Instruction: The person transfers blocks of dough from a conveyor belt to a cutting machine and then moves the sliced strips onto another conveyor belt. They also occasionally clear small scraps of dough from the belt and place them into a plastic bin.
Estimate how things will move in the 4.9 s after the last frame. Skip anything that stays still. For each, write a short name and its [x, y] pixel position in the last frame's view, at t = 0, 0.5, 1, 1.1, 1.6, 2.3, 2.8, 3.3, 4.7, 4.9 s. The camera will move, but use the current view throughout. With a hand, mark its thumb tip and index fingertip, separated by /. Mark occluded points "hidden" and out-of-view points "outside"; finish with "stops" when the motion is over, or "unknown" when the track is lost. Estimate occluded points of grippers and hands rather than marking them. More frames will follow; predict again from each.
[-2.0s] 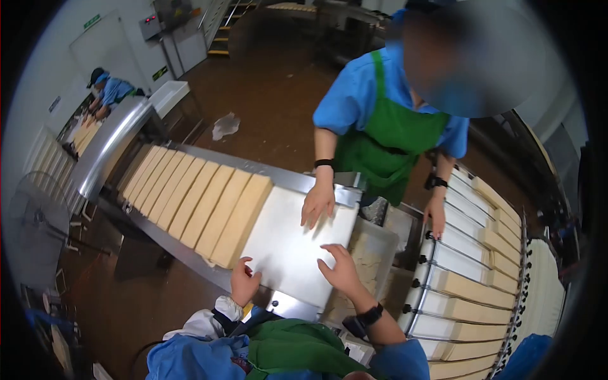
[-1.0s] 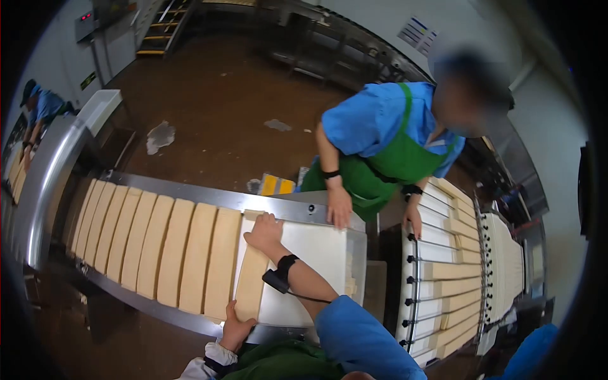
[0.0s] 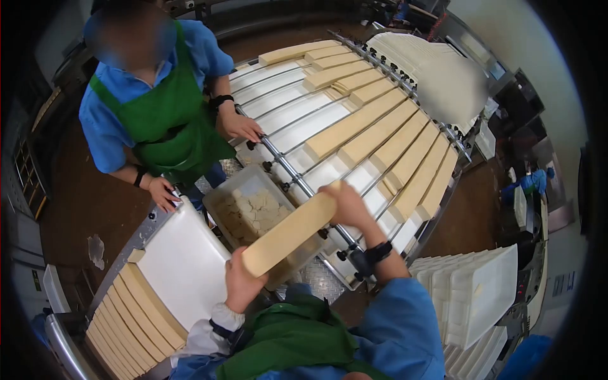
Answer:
long dough strip: [290, 233] [358, 186] [363, 179] [362, 180] [379, 168] stops
long dough strip: [139, 312] [139, 312] [139, 312] [139, 312] [139, 312] [139, 312] [158, 300] [168, 305] [377, 261] [401, 264]
left hand: [265, 273]/[246, 251] [337, 222]/[316, 199] [317, 223]/[306, 205] [317, 223]/[308, 204] [280, 229]/[256, 212] [228, 286]/[211, 279] [188, 338]/[171, 339] [190, 337]/[167, 334] [346, 308]/[339, 277] [385, 305]/[376, 281]
right hand: [327, 215]/[318, 193] [369, 180]/[370, 165] [329, 215]/[339, 193] [325, 213]/[337, 185] [331, 173]/[339, 149] [297, 173]/[299, 139] [151, 300]/[139, 288] [130, 285]/[126, 272] [406, 244]/[400, 221] [419, 245]/[410, 227]

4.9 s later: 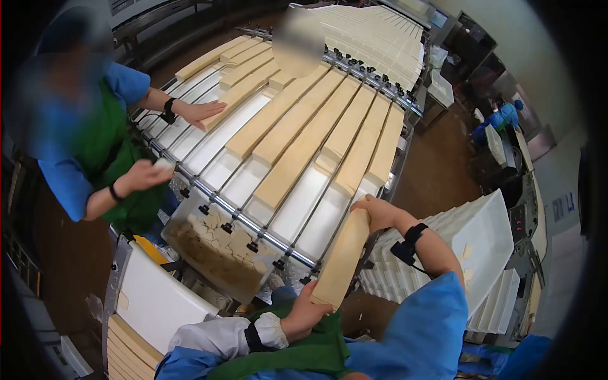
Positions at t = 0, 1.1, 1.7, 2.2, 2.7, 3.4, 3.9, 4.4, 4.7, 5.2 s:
long dough strip: [342, 258] [359, 198] hidden hidden hidden hidden [373, 194] stops
long dough strip: [136, 362] [136, 362] [136, 362] [136, 362] [136, 362] [135, 355] [128, 343] [151, 326] [166, 263] [282, 199]
left hand: [333, 307]/[321, 282] [302, 266]/[299, 245] [165, 323]/[156, 318] [119, 326]/[107, 322] [176, 344]/[166, 341] [176, 366]/[166, 367] [173, 361]/[155, 355] [180, 347]/[161, 338] [196, 301]/[175, 281] [279, 266]/[259, 244]
right hand: [368, 228]/[351, 211] [323, 263]/[315, 239] [263, 247]/[272, 218] [269, 244]/[276, 216] [204, 294]/[184, 282] [125, 334]/[113, 322] [128, 308]/[125, 289] [174, 297]/[160, 290] [234, 230]/[219, 213] [306, 179]/[307, 161]

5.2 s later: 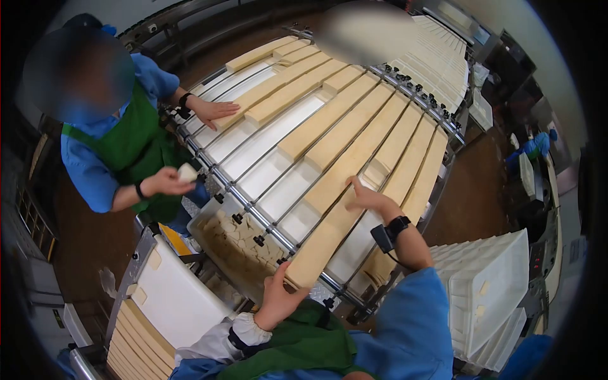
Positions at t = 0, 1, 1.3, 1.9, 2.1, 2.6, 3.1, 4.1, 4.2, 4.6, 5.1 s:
long dough strip: [326, 239] [341, 220] [328, 239] [218, 353] [218, 353] [218, 353] [218, 353] hidden hidden hidden hidden
long dough strip: [146, 345] [146, 345] [146, 345] [146, 345] [146, 345] [146, 345] [146, 345] [146, 345] [146, 345] [168, 321] [168, 323]
left hand: [307, 290]/[290, 264] [322, 249]/[316, 227] [325, 239]/[313, 219] [231, 282]/[208, 264] [214, 304]/[200, 291] [206, 321]/[198, 311] [213, 319]/[205, 309] [204, 327]/[193, 318] [198, 336]/[184, 327] [191, 356]/[178, 353] [182, 355]/[178, 349]
right hand: [346, 202]/[348, 183] [338, 202]/[348, 180] [318, 243]/[317, 215] [316, 229]/[329, 204] [305, 231]/[314, 205] [275, 262]/[280, 240] [275, 266]/[286, 240] [239, 283]/[224, 269] [223, 286]/[207, 275] [138, 315]/[126, 305] [133, 308]/[128, 296]

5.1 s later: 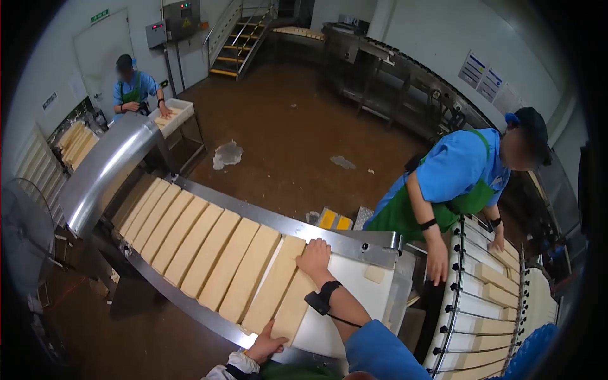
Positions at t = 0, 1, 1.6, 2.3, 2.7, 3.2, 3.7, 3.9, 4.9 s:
long dough strip: [296, 299] [477, 324] [499, 307] [506, 308] [515, 314] [519, 361] stops
left hand: [288, 340]/[276, 322] [411, 331]/[417, 310] [473, 302]/[473, 294] [484, 309]/[485, 306] [482, 308]/[487, 302] [421, 352]/[425, 337] [428, 377]/[433, 363] [430, 379]/[435, 367] outside/[434, 375]
right hand: [302, 257]/[313, 246] [458, 323]/[466, 309] [498, 299]/[498, 304] [500, 303]/[502, 303] [483, 312]/[485, 311] [429, 376]/[447, 359] outside/[441, 374] outside/[438, 374] outside/[433, 373]

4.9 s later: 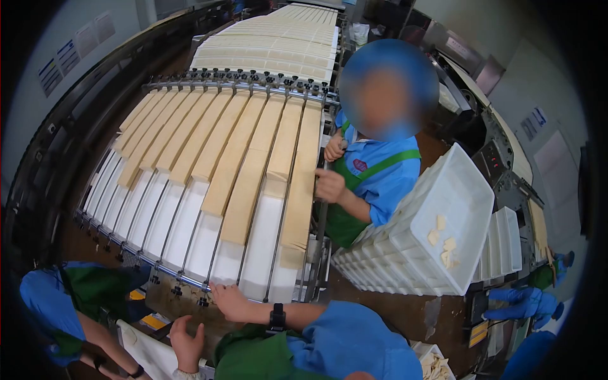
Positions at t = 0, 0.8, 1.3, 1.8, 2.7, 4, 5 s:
left hand: [201, 329]/[190, 319] [202, 330]/[191, 320] [202, 330]/[191, 322] [209, 331]/[196, 322] [212, 330]/[199, 320] [215, 325]/[202, 314] [217, 320]/[205, 310]
right hand: [229, 312]/[212, 281] [229, 312]/[213, 281] [330, 222]/[358, 210] [347, 220]/[374, 201] [374, 215]/[410, 205] [326, 223]/[346, 201] [344, 199]/[362, 180]

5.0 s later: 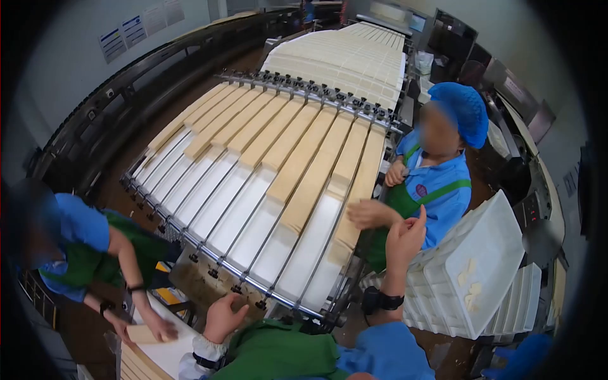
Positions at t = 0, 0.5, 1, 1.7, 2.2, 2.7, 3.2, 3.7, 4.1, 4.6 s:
long dough strip: hidden hidden [138, 369] [141, 367] [157, 349] [243, 308] [312, 239] [318, 223] [328, 202] [337, 192]
small dough scrap: hidden hidden hidden hidden hidden hidden hidden hidden [306, 254] [258, 285]
left hand: [248, 308]/[238, 297] [230, 323]/[220, 312] [196, 378]/[182, 377] outside [185, 378]/[164, 368] [242, 352]/[228, 323] [295, 290]/[282, 275] [295, 275]/[289, 269] [301, 252]/[300, 248] [249, 290]/[241, 276]
right hand: [397, 222]/[416, 208] [304, 250]/[311, 231] [156, 348]/[144, 340] [131, 350]/[125, 339] [165, 335]/[158, 322] [293, 275]/[275, 259] [314, 194]/[332, 192] [323, 179]/[342, 171] [315, 217]/[326, 190] [303, 245]/[312, 215]

